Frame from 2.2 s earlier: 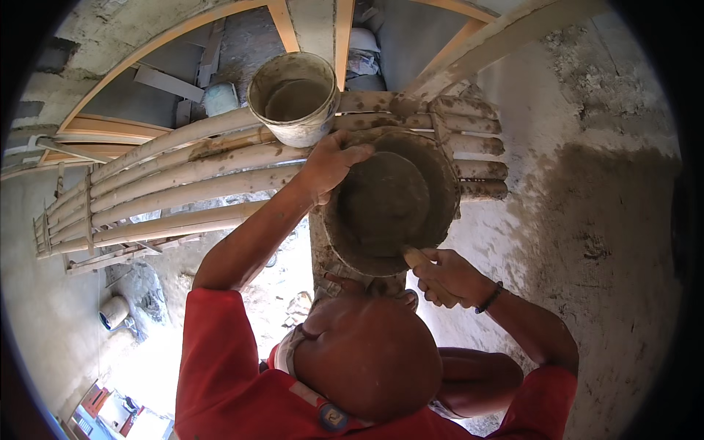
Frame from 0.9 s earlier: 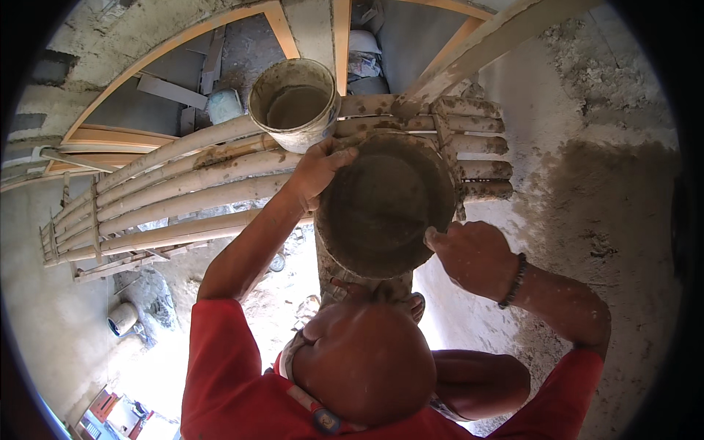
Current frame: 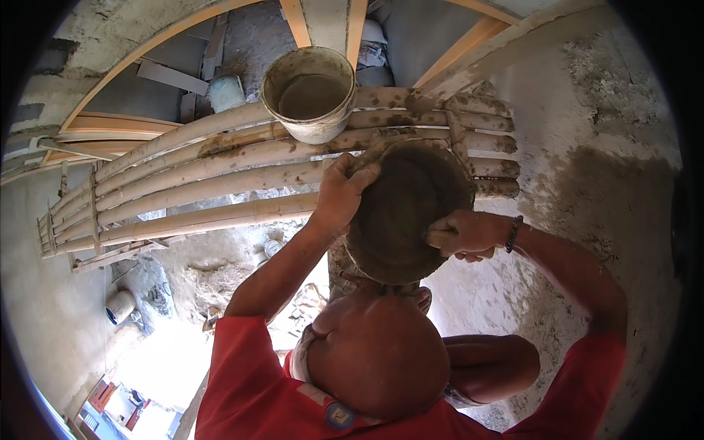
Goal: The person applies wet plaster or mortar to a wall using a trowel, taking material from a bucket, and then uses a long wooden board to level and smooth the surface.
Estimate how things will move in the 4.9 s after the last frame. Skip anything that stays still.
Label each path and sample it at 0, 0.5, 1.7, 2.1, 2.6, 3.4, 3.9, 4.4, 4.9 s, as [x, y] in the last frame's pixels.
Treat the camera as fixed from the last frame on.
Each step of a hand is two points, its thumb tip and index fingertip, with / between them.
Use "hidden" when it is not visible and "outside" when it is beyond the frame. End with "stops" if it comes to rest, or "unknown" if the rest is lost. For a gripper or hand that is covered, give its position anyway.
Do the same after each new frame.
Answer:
wooden-handled trowel: [425, 235] [400, 238] [423, 250] [415, 178] [419, 237] [423, 231] [422, 242] [414, 229] [415, 226]
left hand: [377, 165]/[376, 163] [358, 163]/[359, 157] [357, 161]/[358, 158] [369, 166]/[369, 164] [373, 173]/[370, 172] [358, 171]/[357, 171] [362, 175]/[360, 174] [355, 172]/[355, 169] [358, 175]/[357, 169]
right hand: [444, 254]/[436, 247] [411, 251]/[399, 241] [452, 274]/[443, 256] [431, 207]/[431, 201] [435, 255]/[421, 242] [444, 254]/[434, 235] [445, 268]/[427, 247] [428, 258]/[416, 232] [435, 254]/[427, 229]

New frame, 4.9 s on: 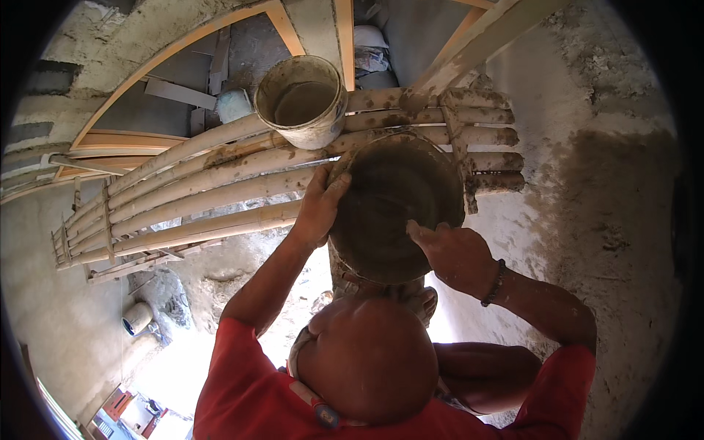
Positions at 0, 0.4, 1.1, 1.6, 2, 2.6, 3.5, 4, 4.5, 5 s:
dark mortar bucket: [396, 207] [388, 206] [398, 210] [395, 211] [406, 207] [386, 200] [406, 195] [401, 196] [390, 193] [391, 203]
wooden-handled trowel: [407, 222] [406, 248] [420, 219] [421, 217] [408, 238] [416, 239] hidden hidden hidden hidden
left hand: [346, 174]/[346, 168] [341, 179]/[339, 179] [348, 209]/[353, 199] [342, 215]/[346, 209] [355, 214]/[363, 199] [332, 219]/[334, 204] [382, 201]/[384, 192] [379, 203]/[382, 196] [367, 202]/[369, 196] [357, 209]/[360, 206]
right hand: [429, 249]/[419, 225] [440, 273]/[423, 255] [451, 236]/[444, 233] [454, 236]/[439, 213] [422, 261]/[419, 245] [420, 279]/[421, 274] [429, 227]/[437, 218] [414, 235]/[416, 223] [407, 254]/[406, 240] [400, 268]/[399, 261]

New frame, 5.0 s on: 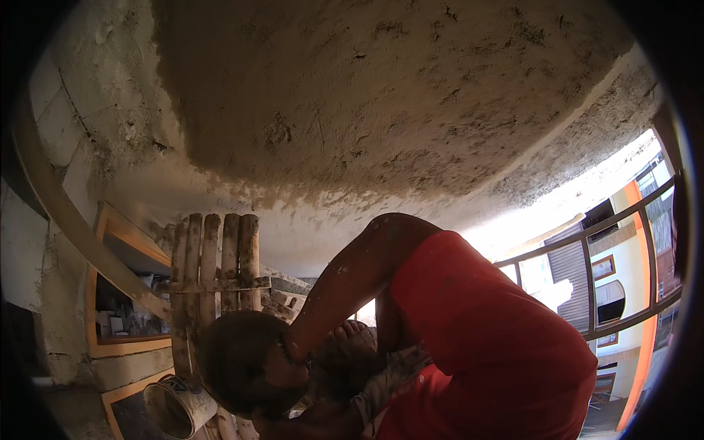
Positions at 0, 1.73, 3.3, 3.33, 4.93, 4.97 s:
dark mortar bucket: [251, 363] [254, 346] hidden hidden [230, 328] [228, 331]
left hand: [252, 393]/[252, 387] [277, 392]/[280, 391] [261, 325]/[261, 326] [261, 325]/[261, 326] [251, 339]/[255, 343] [251, 341]/[254, 344]
right hand: [294, 375]/[291, 372] [251, 352]/[247, 348] [263, 347]/[260, 338] [263, 347]/[259, 339] [267, 357]/[268, 350] [264, 353]/[266, 347]

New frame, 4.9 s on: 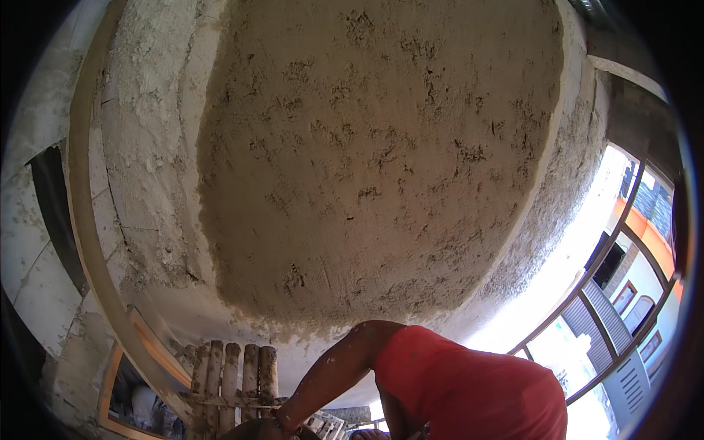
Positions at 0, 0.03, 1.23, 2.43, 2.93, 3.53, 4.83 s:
dark mortar bucket: [255, 432] [253, 435] [281, 390] [453, 295] [537, 221] [537, 211] [555, 197]
wooden-handled trowel: hidden hidden [323, 359] [543, 227] [570, 212] [593, 199] hidden
left hand: outside outside outside/[251, 438] [430, 338]/[409, 341] [549, 233]/[522, 246] [540, 221]/[514, 233] [583, 211]/[548, 224]
right hand: outside outside [379, 364]/[373, 359] [578, 231]/[551, 233] [608, 226]/[581, 224] [605, 195]/[590, 197] [593, 200]/[584, 201]

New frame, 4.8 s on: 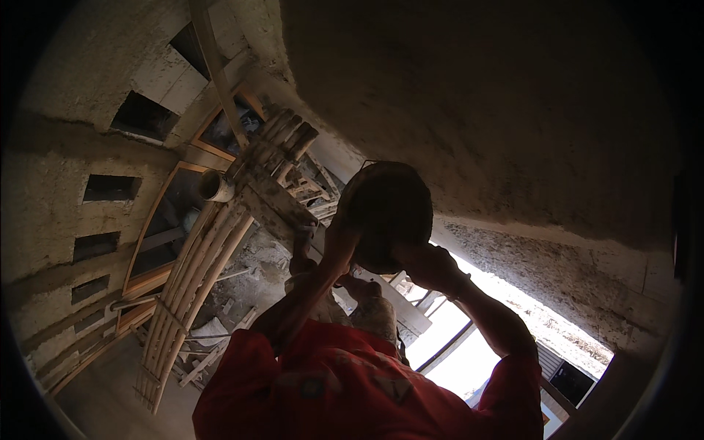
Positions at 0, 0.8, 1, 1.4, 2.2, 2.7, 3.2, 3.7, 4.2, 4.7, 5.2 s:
dark mortar bucket: [383, 217] [349, 204] [338, 202] [327, 201] [311, 192] [309, 204] [324, 197] [317, 195] [313, 197] [316, 200] [312, 194]
wooden-handled trowel: hidden hidden hidden [374, 217] [322, 194] [450, 119] [351, 204] [326, 194] [373, 121] [343, 190] [320, 194]
left hand: [356, 232]/[352, 211] [325, 229]/[318, 209] [318, 228]/[311, 202] [309, 228]/[297, 197] [301, 221]/[292, 208] [298, 231]/[291, 219] [315, 219]/[302, 203] [309, 220]/[301, 210] [298, 226]/[288, 214] [309, 220]/[299, 207] [303, 220]/[296, 208]
right hand: [411, 262]/[404, 250] [396, 227]/[390, 216] [381, 238]/[375, 226] [383, 224]/[382, 216] [351, 212]/[348, 193] [433, 120]/[439, 119] [361, 207]/[356, 200] [352, 204]/[346, 191] [367, 127]/[372, 117] [358, 196]/[351, 190] [344, 201]/[338, 188]

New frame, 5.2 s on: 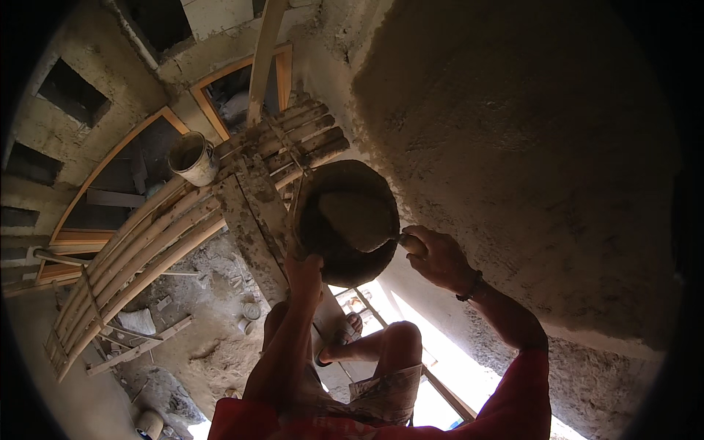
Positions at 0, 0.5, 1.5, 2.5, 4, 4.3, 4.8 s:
dark mortar bucket: [345, 222] [321, 216] [334, 213] [335, 211] [389, 248] [447, 265] [444, 249]
wooden-handled trowel: [372, 228] [460, 95] [356, 208] [385, 193] [454, 243] [447, 297] [548, 287]
left hand: [317, 260]/[308, 234] [308, 251]/[297, 223] [309, 250]/[299, 225] [318, 242]/[304, 215] [352, 280]/[343, 239] [405, 300]/[399, 250] [390, 308]/[383, 252]
right hand: [411, 254]/[408, 229] [503, 108]/[498, 104] [401, 238]/[397, 212] [421, 214]/[416, 200] [490, 275]/[486, 256] [460, 312]/[455, 294] [580, 338]/[595, 297]

